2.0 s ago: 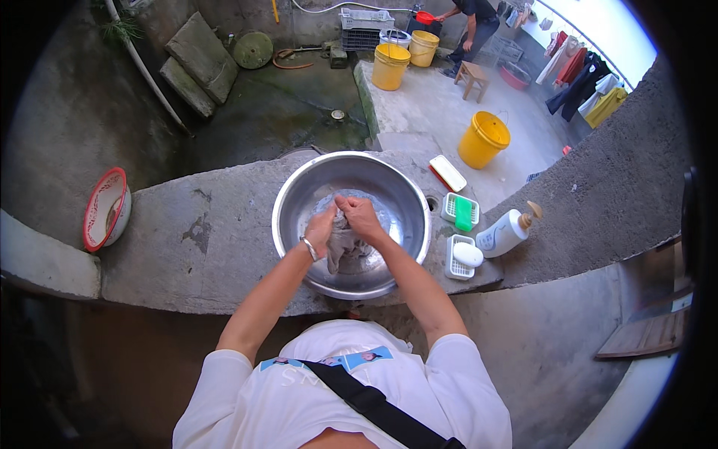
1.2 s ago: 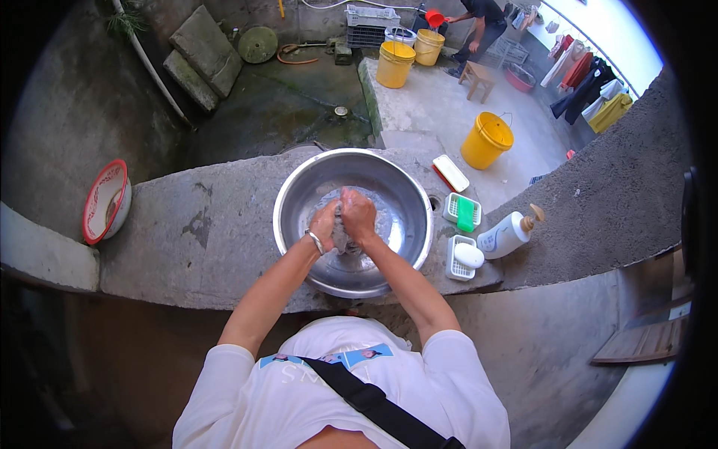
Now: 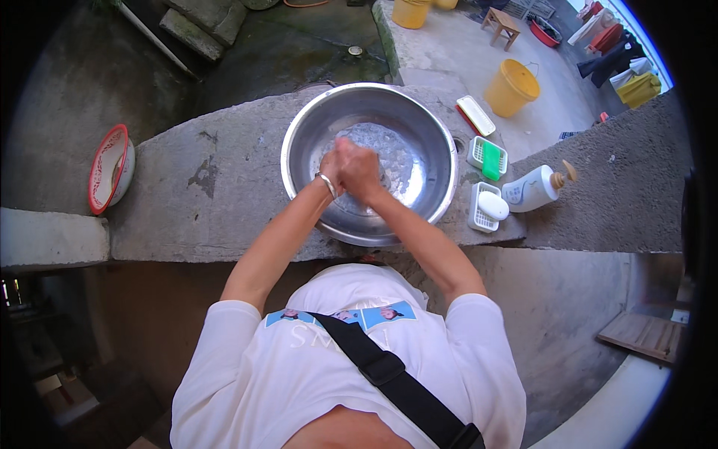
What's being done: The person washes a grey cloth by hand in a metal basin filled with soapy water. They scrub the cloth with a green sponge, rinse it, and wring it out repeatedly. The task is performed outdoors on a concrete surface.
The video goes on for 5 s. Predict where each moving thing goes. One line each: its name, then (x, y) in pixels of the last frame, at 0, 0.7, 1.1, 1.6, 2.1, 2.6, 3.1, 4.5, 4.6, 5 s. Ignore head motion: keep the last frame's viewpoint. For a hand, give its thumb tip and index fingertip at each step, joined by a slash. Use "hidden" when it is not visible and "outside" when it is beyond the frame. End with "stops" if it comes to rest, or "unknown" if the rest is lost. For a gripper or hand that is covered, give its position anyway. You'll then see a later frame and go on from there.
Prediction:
grey cloth: (355, 193) (360, 167) (351, 187) (355, 165) (344, 182) (364, 160) (359, 186) (360, 170) (359, 168) (353, 172)
left hand: (352, 139)/(365, 147) (349, 144)/(354, 148) (344, 136)/(357, 145) (342, 141)/(344, 155) (331, 138)/(346, 146) (349, 142)/(346, 152) (356, 136)/(369, 142) (365, 124)/(370, 135) (362, 145)/(359, 146) (362, 120)/(372, 142)
right hand: (344, 137)/(347, 150) (372, 127)/(369, 134) (338, 145)/(342, 152) (358, 132)/(366, 142) (334, 142)/(334, 149) (374, 119)/(375, 126) (355, 130)/(359, 141) (368, 151)/(377, 158) (368, 169)/(380, 164) (358, 138)/(358, 138)

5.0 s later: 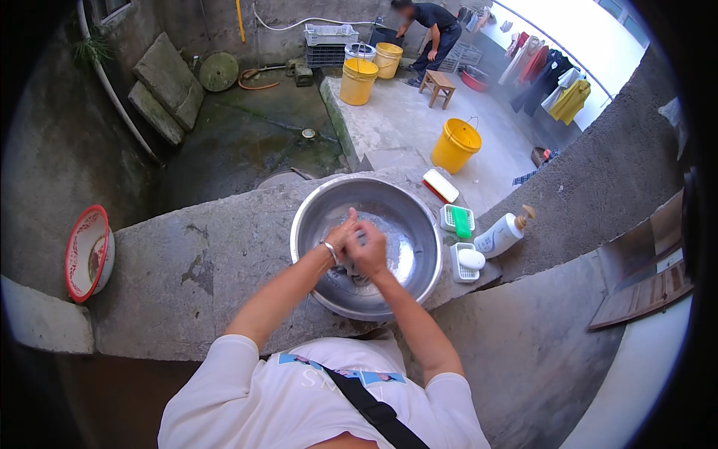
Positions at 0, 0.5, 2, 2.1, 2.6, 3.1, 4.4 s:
grey cloth: (355, 258) (363, 261) (357, 265) (358, 263) (350, 247) (346, 246) (364, 243)
left hand: (353, 210)/(363, 229) (363, 226)/(369, 232) (360, 226)/(365, 234) (359, 228)/(362, 237) (362, 211)/(359, 221) (356, 210)/(362, 226) (362, 211)/(358, 223)
right hand: (359, 228)/(358, 228) (365, 213)/(363, 221) (356, 222)/(360, 229) (364, 220)/(363, 228) (356, 248)/(362, 238) (345, 228)/(347, 230) (387, 225)/(383, 214)

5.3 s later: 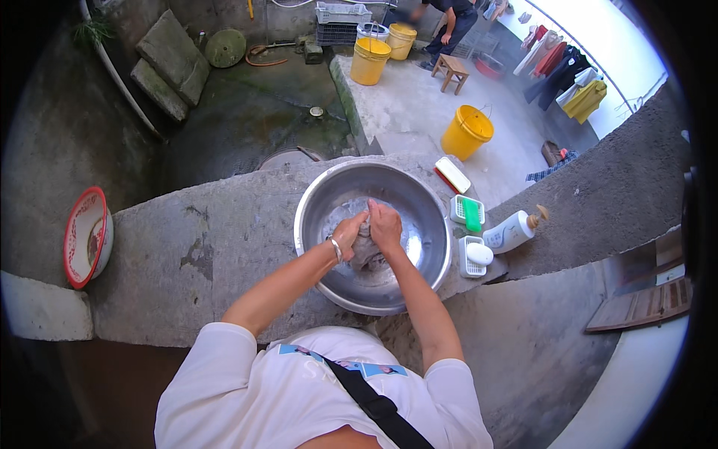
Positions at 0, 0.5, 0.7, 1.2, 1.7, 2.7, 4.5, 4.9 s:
grey cloth: (366, 247) (365, 251) (364, 249) (364, 241) (359, 255) (362, 237) (367, 246) (375, 231)
right hand: (368, 206)/(371, 213) (370, 208)/(370, 205) (368, 206)/(369, 209) (380, 204)/(378, 215) (363, 211)/(362, 216) (373, 205)/(373, 206) (368, 216)/(368, 221) (399, 200)/(402, 198)

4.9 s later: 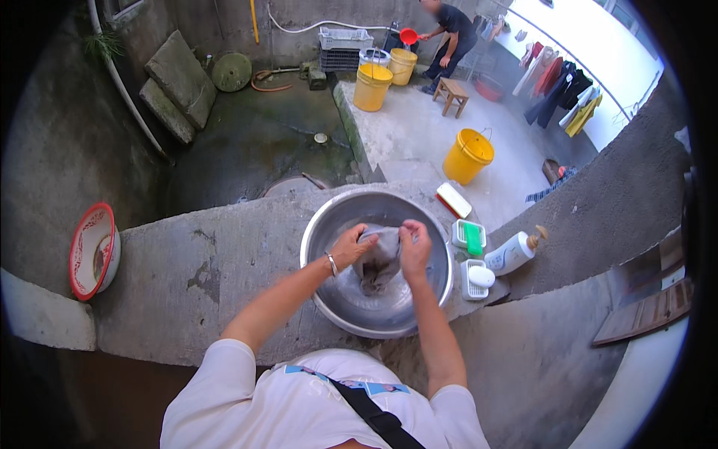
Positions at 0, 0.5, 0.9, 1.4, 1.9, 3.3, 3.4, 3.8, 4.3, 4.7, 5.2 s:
grey cloth: (379, 257) (361, 290) (363, 264) (358, 265) (369, 280) (361, 283) (374, 273) (375, 260) (359, 282) (362, 267) (363, 280)
left hand: (378, 236)/(374, 239) (367, 238)/(372, 252) (380, 241)/(371, 233) (364, 229)/(370, 246) (374, 244)/(380, 251) (365, 242)/(373, 251) (376, 244)/(384, 255) (367, 250)/(359, 252) (365, 242)/(373, 252) (357, 223)/(359, 239) (367, 246)/(373, 258)
right hand: (402, 227)/(405, 225) (365, 236)/(363, 247) (377, 263)/(381, 255) (353, 253)/(354, 254) (378, 235)/(376, 242) (363, 243)/(365, 248) (378, 234)/(379, 241) (392, 231)/(392, 236) (358, 242)/(358, 253) (364, 238)/(362, 245) (362, 237)/(363, 247)

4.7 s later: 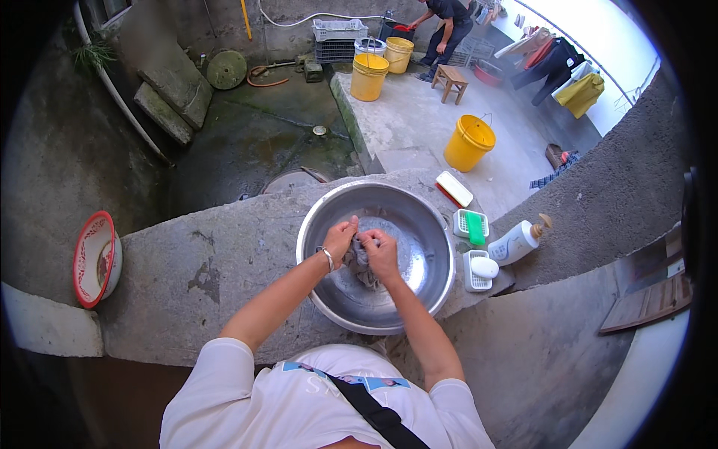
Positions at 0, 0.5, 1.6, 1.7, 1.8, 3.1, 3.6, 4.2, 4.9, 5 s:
left hand: (354, 217)/(357, 233) (366, 240)/(373, 252) (363, 224)/(372, 242) (356, 215)/(369, 236) (371, 227)/(378, 245) (354, 209)/(359, 222) (356, 208)/(368, 227) (361, 221)/(367, 233) (356, 220)/(366, 236) (366, 224)/(375, 239)
right hand: (361, 233)/(360, 239) (359, 232)/(361, 241) (370, 234)/(371, 246) (362, 245)/(367, 251) (370, 240)/(376, 247) (362, 256)/(368, 249) (360, 234)/(364, 235) (369, 228)/(370, 238) (347, 242)/(352, 247) (372, 220)/(373, 227)

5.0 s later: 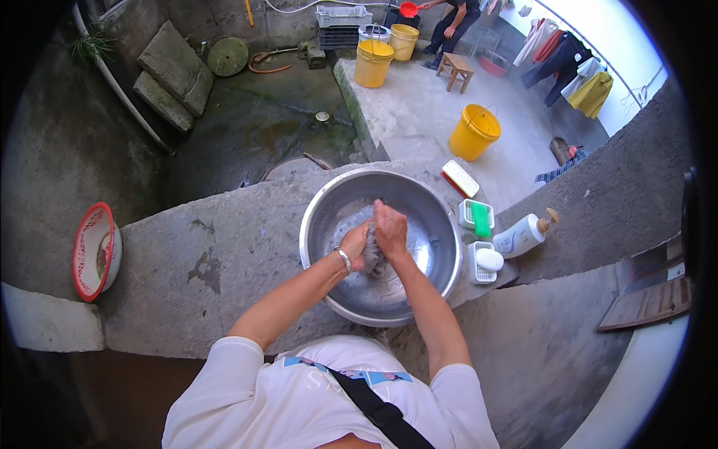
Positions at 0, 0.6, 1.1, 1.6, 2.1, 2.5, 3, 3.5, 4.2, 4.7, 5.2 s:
grey cloth: (372, 251) (359, 267) (364, 261) (358, 270) (368, 254) (376, 232) (373, 264) (365, 271) (363, 248) (370, 263) (361, 266)
left hand: (369, 213)/(378, 228) (360, 220)/(368, 230) (365, 223)/(372, 234) (366, 222)/(374, 232) (365, 215)/(371, 231) (366, 239)/(358, 233) (372, 227)/(374, 238) (368, 230)/(375, 238) (363, 205)/(369, 222) (373, 222)/(379, 232) (368, 221)/(375, 233)
right hand: (375, 210)/(376, 217) (359, 226)/(359, 235) (365, 220)/(366, 231) (349, 230)/(354, 241) (368, 219)/(374, 229) (399, 224)/(400, 216) (370, 215)/(371, 225) (363, 221)/(367, 233) (377, 232)/(372, 228) (376, 219)/(374, 224) (352, 223)/(357, 233)

